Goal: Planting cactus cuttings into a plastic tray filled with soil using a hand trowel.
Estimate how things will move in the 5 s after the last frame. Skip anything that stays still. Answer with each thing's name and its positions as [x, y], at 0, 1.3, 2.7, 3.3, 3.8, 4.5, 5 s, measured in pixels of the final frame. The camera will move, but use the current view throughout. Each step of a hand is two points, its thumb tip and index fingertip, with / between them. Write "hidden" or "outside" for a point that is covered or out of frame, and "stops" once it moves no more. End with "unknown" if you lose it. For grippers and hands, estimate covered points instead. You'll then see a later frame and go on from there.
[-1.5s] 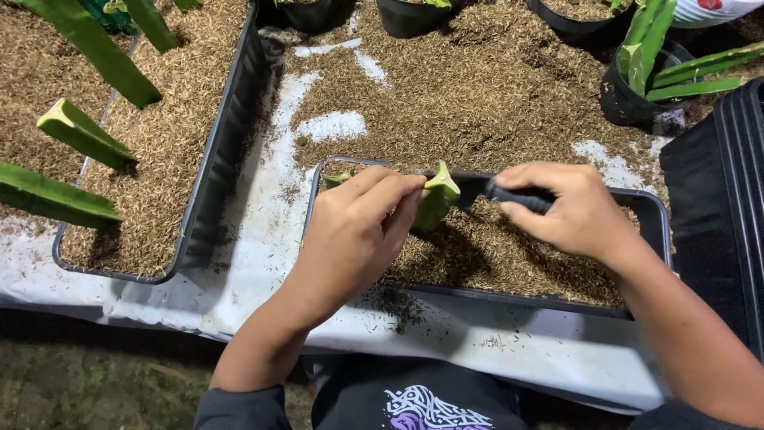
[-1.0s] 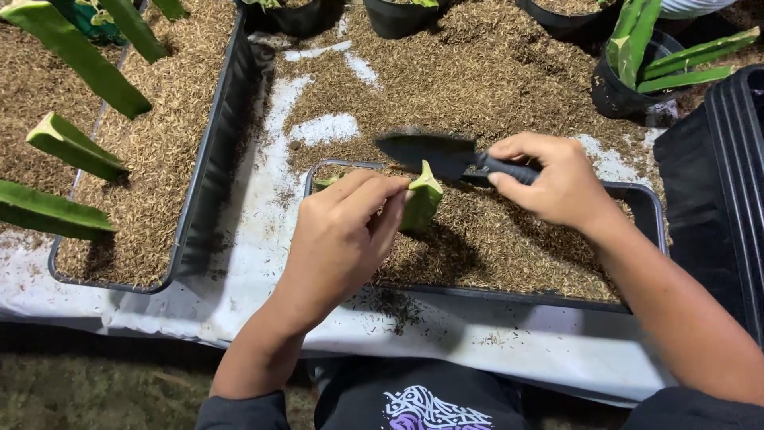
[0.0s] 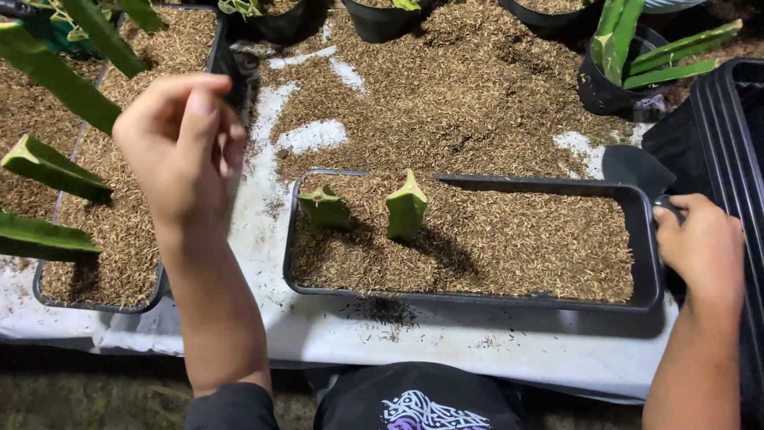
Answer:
black hand trowel: [651, 189] [599, 148] [579, 141] [573, 208] [445, 275] [449, 269] [487, 251]
left hand: [212, 84]/[231, 85] [387, 201]/[402, 200] [397, 196]/[399, 196] [398, 198]/[397, 195] [405, 202]/[405, 196] [400, 197]/[402, 197] [399, 201]/[402, 197]
right hand: [660, 211]/[673, 203] [636, 170]/[638, 153] [597, 167]/[603, 141] [612, 237]/[604, 206] [479, 290]/[467, 272] [483, 285]/[468, 280] [511, 299]/[479, 255]

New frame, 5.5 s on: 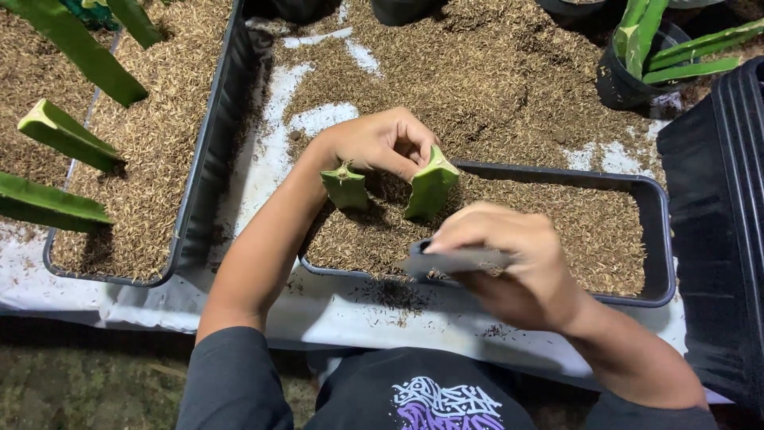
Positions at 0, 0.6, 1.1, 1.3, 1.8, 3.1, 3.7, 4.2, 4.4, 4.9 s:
black hand trowel: [448, 259] [413, 245] [417, 237] [418, 242] [435, 257] [407, 255] [398, 239] [426, 251] [481, 233] [498, 142]
left hand: [422, 183]/[426, 181] [424, 188]/[428, 179] [426, 185]/[429, 178] [424, 186]/[427, 178] [425, 186]/[426, 179] [424, 185]/[425, 178] [425, 182]/[428, 174] [422, 183]/[423, 176] [421, 183]/[424, 176] [408, 158]/[421, 171]
right hand: [434, 277]/[432, 253] [418, 251]/[401, 243] [432, 237]/[412, 232] [428, 247]/[411, 243] [445, 259]/[424, 252] [418, 259]/[394, 249] [415, 241]/[392, 225] [431, 262]/[413, 252] [461, 244]/[446, 237] [483, 163]/[498, 183]

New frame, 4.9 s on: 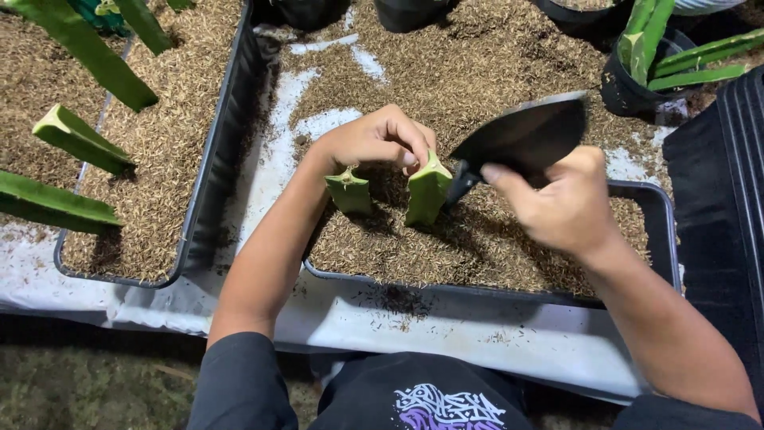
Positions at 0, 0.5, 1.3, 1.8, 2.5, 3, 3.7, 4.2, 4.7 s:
black hand trowel: [501, 149] [617, 51] [650, 173] [587, 133] [505, 167] [496, 162] [468, 182] [478, 190] [432, 173]
left hand: [412, 164]/[425, 177] [348, 105]/[356, 98] [348, 132]/[334, 109] [342, 128]/[333, 110] [342, 128]/[332, 109] [339, 129]/[330, 110] [339, 130]/[331, 109] [340, 127]/[331, 108] [344, 133]/[330, 108]
right hand: [487, 170]/[501, 189] [639, 29]/[632, 26] [650, 182]/[663, 175] [596, 143]/[597, 132] [537, 190]/[520, 177] [532, 180]/[514, 137] [503, 194]/[474, 187] [511, 204]/[478, 196] [484, 180]/[453, 170]

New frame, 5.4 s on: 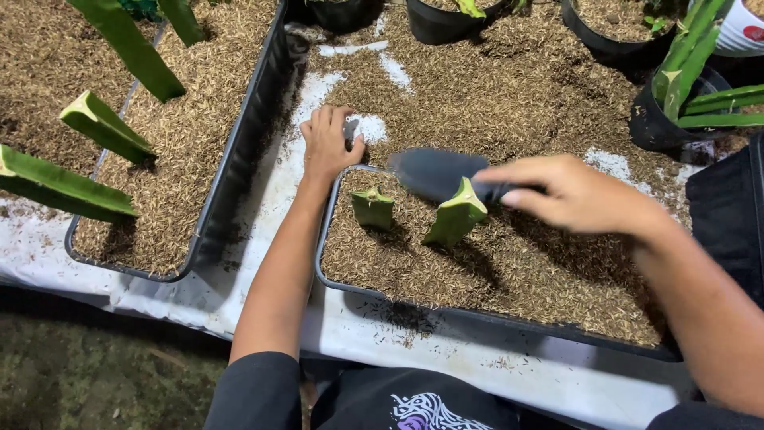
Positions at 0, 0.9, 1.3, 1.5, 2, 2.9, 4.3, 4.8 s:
black hand trowel: [468, 179] [621, 147] [561, 147] [501, 168] [510, 125] [431, 175] [579, 158] [619, 160]
right hand: [505, 195]/[474, 179] [652, 168]/[646, 158] [594, 167]/[579, 149] [544, 176]/[523, 159] [552, 149]/[517, 141] [429, 148]/[441, 151] [594, 179]/[589, 174] [641, 190]/[637, 163]

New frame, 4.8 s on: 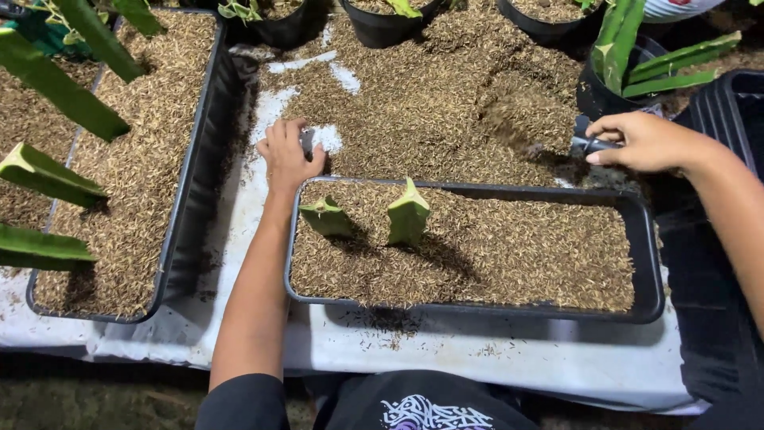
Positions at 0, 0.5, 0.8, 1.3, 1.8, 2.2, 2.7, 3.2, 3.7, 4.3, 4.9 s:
black hand trowel: [567, 134] [521, 260] [448, 288] [437, 324] [433, 285] [446, 297] [454, 318] [453, 305] [443, 307] [418, 284] [418, 281]
right hand: [590, 160]/[585, 134] [557, 288]/[534, 273] [485, 308]/[470, 295] [472, 341]/[453, 331] [473, 307]/[436, 275] [486, 317]/[450, 297] [496, 333]/[458, 315] [493, 323]/[456, 306] [488, 319]/[449, 303] [467, 304]/[420, 278] [467, 299]/[425, 274]

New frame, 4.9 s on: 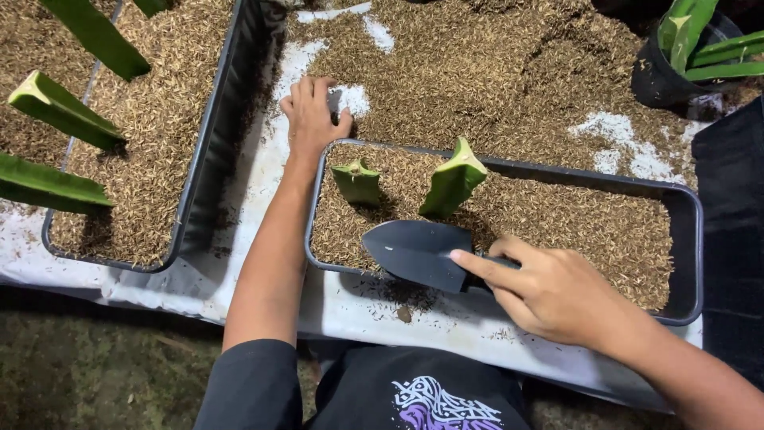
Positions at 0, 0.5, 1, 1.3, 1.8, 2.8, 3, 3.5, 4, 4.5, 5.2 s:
black hand trowel: [446, 259] [445, 257] [418, 259] [438, 254] [465, 266] [537, 225] [585, 142] [475, 96] [419, 145] [413, 154] [606, 152]
right hand: [497, 283]/[456, 253] [492, 275]/[446, 249] [457, 281]/[415, 254] [492, 277]/[450, 250] [514, 279]/[472, 258] [572, 246]/[546, 225] [609, 181]/[617, 96] [489, 80]/[487, 91] [411, 116]/[414, 116] [406, 104]/[416, 113] [642, 172]/[623, 146]

